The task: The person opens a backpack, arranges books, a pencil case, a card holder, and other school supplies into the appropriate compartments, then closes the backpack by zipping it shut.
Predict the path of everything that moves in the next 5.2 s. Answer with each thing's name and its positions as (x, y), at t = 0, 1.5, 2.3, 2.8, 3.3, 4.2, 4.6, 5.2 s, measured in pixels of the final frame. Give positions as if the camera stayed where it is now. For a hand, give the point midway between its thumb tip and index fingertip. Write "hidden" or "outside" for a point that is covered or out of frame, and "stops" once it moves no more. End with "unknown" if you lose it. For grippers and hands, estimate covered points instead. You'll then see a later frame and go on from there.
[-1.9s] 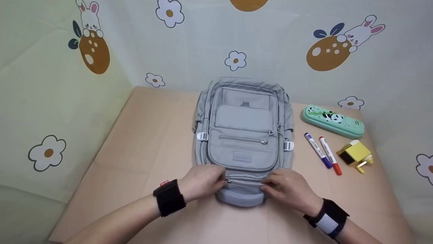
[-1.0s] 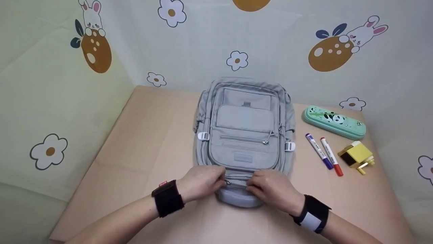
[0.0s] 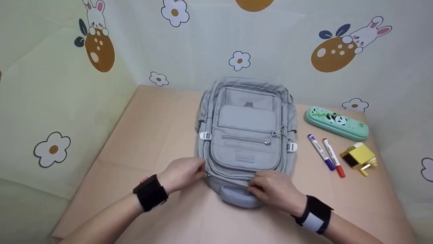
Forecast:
left hand: (201, 176) (199, 175) (191, 164) (191, 165) (190, 164) (189, 151) stops
right hand: (245, 192) (224, 184) (224, 185) (220, 180) (207, 173) (208, 174) (208, 175) (202, 158)

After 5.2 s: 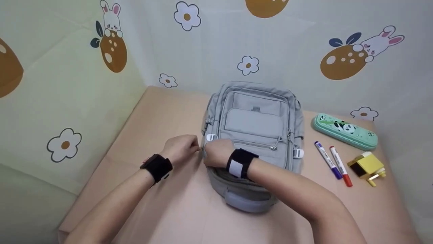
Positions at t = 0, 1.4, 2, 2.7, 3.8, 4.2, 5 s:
left hand: (195, 151) (199, 134) (199, 135) (199, 135) (282, 145) stops
right hand: (207, 160) (209, 163) (218, 164) (291, 146) (288, 140) stops

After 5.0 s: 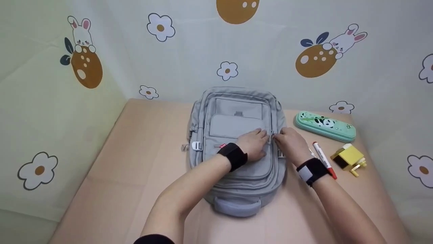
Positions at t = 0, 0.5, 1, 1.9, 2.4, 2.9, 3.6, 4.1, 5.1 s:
right hand: (272, 141) (276, 143) (275, 153) (276, 154) (278, 162) (277, 173) (277, 171) (277, 173) (266, 190)

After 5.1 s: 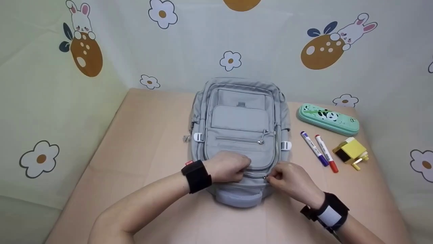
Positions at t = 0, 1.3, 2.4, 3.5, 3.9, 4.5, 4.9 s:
left hand: (237, 174) (217, 171) (204, 166) (207, 167) (208, 165) (218, 175) (232, 187)
right hand: (268, 182) (258, 183) (243, 180) (225, 182) (240, 173) (255, 183) (253, 181)

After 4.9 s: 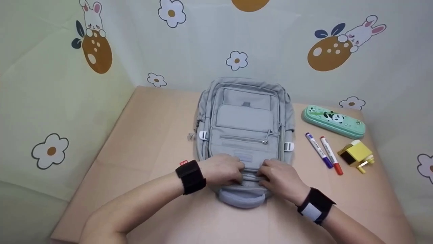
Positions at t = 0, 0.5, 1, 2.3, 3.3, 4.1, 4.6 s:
left hand: (235, 185) (229, 180) (222, 177) (213, 171) (208, 174) (199, 158) (200, 159)
right hand: (257, 181) (257, 179) (258, 177) (259, 177) (235, 179) (232, 175) (233, 175)

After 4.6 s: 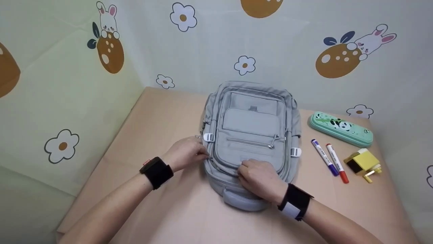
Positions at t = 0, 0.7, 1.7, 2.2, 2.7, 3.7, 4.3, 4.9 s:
left hand: (206, 160) (204, 161) (205, 139) (209, 138) (208, 138) (208, 133) (208, 119) (210, 121)
right hand: (238, 178) (232, 177) (228, 174) (228, 173) (230, 173) (218, 165) (218, 166) (224, 172)

